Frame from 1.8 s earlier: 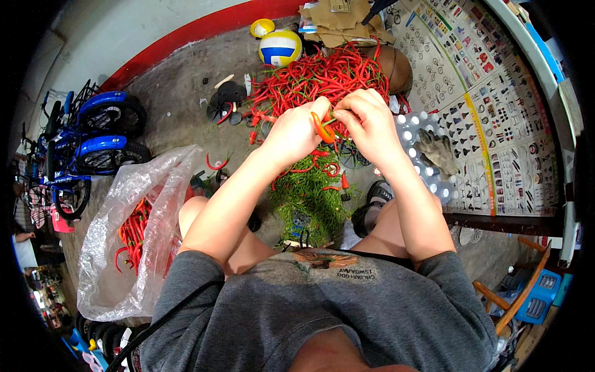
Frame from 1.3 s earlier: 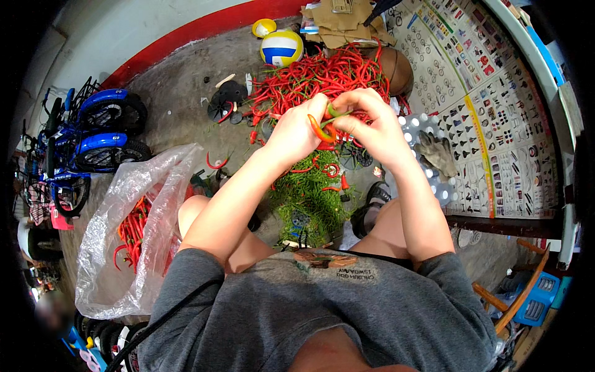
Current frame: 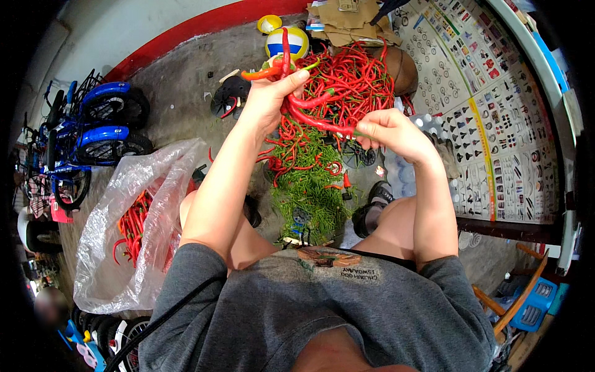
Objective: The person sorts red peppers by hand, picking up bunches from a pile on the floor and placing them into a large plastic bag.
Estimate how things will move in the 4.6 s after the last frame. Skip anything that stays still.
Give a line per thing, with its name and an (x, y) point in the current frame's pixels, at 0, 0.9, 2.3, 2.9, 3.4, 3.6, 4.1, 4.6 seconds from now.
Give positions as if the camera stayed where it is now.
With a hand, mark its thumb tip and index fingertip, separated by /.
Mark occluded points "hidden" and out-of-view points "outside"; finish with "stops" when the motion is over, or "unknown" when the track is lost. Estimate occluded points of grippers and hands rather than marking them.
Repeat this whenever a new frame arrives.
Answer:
small bunch of red peppers: (293, 95) (300, 87) (327, 104) (107, 149) (134, 237) (135, 239) (145, 247) (145, 247)
large clear plastic bag: (135, 226) (135, 226) (135, 226) (135, 226) (135, 226) (135, 226) (140, 257) (148, 241)
left hand: (306, 75)/(297, 71) (289, 66)/(292, 69) (317, 74)/(330, 80) (115, 114)/(112, 111) (139, 249)/(129, 231) (137, 250)/(131, 232) (133, 244)/(131, 239) (105, 235)/(95, 223)
right hand: (358, 125)/(358, 137) (327, 125)/(333, 111) (342, 125)/(332, 117) (355, 98)/(351, 96) (350, 116)/(348, 111) (347, 118)/(347, 113) (345, 126)/(343, 119) (345, 131)/(343, 124)

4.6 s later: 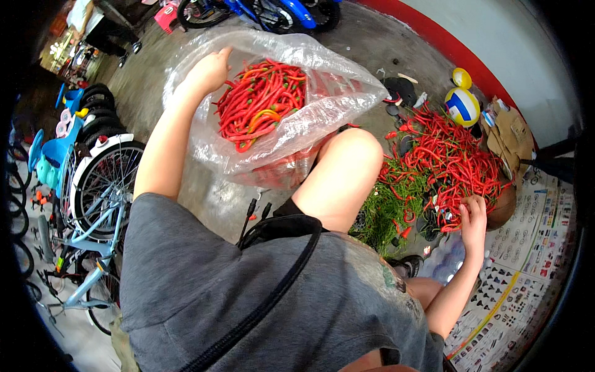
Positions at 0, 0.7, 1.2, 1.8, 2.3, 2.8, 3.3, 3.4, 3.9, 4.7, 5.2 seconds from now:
large clear plastic bag: (270, 110) (261, 97) stops
large bunch of red peppers: hidden hidden hidden (445, 142) (468, 137) (476, 145) (478, 162) (483, 170) (478, 165) (471, 166) (469, 167)
left hand: (230, 63)/(232, 46) (418, 150)/(414, 142) (416, 167)/(430, 148) (439, 146)/(442, 139) (474, 137)/(471, 136) (479, 140)/(481, 142) (485, 168)/(485, 164) (487, 184)/(489, 180) (477, 181)/(481, 173) (465, 182)/(471, 177) (460, 179)/(465, 174)
right hand: (463, 207)/(466, 202) (489, 262)/(493, 263) (477, 269)/(480, 268) (478, 262)/(485, 256) (492, 204)/(493, 204) (467, 188)/(477, 176) (498, 185)/(502, 183) (495, 185)/(498, 182) (489, 185)/(493, 181) (486, 188)/(483, 187) (495, 187)/(492, 182)

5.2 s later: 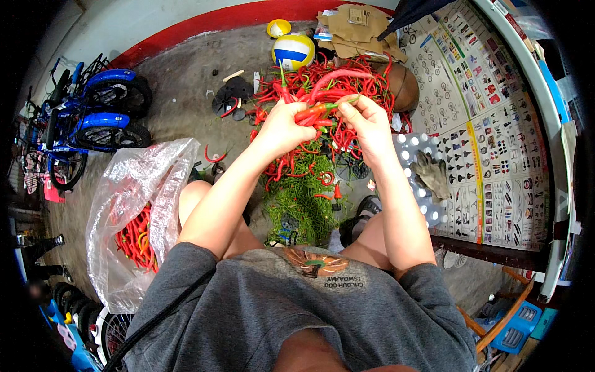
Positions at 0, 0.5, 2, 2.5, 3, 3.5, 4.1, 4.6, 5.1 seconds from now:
large bunch of red peppers: (307, 112) (309, 114) (304, 115) (305, 123) (295, 110) (301, 106) (298, 104) (294, 109) (299, 113)
left hand: (307, 131)/(311, 120) (314, 137)/(316, 119) (305, 116)/(311, 112) (314, 132)/(316, 123) (305, 127)/(299, 110) (306, 131)/(304, 113) (301, 128)/(300, 110) (305, 129)/(308, 116) (298, 140)/(299, 126)
right hand: (340, 106)/(336, 103) (346, 111)/(337, 116) (315, 156)/(314, 152) (374, 94)/(374, 98) (344, 120)/(337, 130) (337, 121)/(343, 111) (339, 127)/(341, 121) (335, 125)/(332, 121) (382, 94)/(386, 85)

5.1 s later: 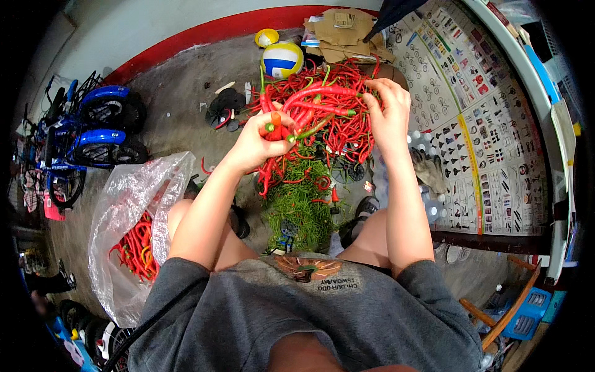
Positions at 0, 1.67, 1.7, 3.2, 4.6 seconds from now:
large bunch of red peppers: (289, 119) (288, 132) (287, 130) (283, 118) (286, 102)
left hand: (290, 145)/(289, 132) (282, 153)/(281, 144) (281, 152)/(281, 143) (276, 115)/(280, 110) (286, 99)/(284, 91)
right hand: (369, 94)/(372, 85) (350, 113)/(342, 106) (351, 114)/(343, 108) (357, 102)/(350, 96) (309, 131)/(307, 131)

